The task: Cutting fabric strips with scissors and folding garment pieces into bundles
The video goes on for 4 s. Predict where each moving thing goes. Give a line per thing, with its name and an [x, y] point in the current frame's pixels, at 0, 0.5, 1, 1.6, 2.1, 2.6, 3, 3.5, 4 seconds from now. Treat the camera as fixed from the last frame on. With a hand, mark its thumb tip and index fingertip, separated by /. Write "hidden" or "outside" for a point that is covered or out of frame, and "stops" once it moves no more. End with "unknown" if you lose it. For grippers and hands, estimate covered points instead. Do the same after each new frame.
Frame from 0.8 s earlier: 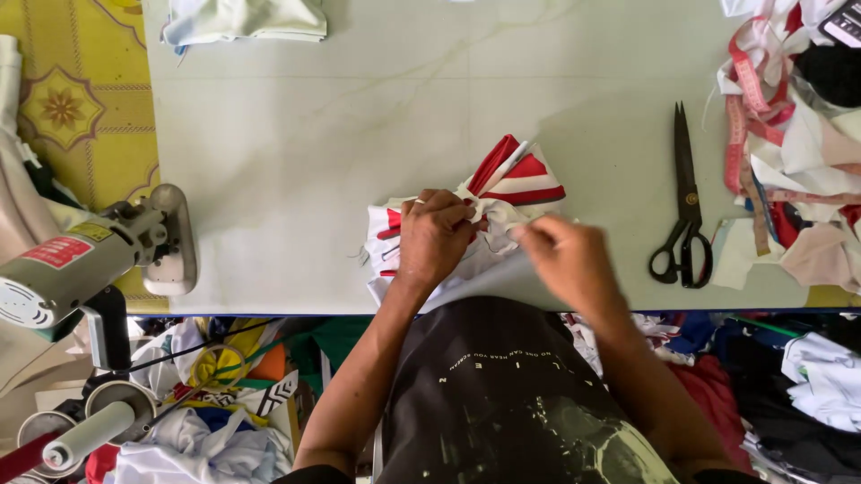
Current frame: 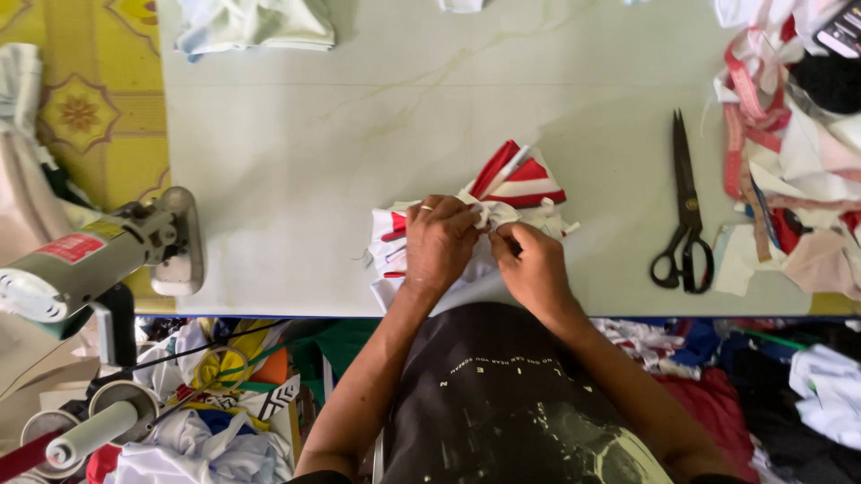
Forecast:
left hand: [479, 227]/[478, 222] [480, 224]/[482, 223] [476, 222]/[473, 233] [472, 224]/[478, 226] [474, 233]/[478, 229] [485, 241]/[478, 241] [484, 242]/[478, 245] [450, 247]/[442, 252] [455, 271]/[436, 205]
right hand: [494, 236]/[496, 236] [501, 223]/[506, 224] [483, 228]/[476, 228] [485, 225]/[482, 224] [499, 242]/[485, 237] [486, 236]/[482, 235] [483, 238]/[487, 243] [528, 227]/[517, 214] [612, 208]/[600, 227]

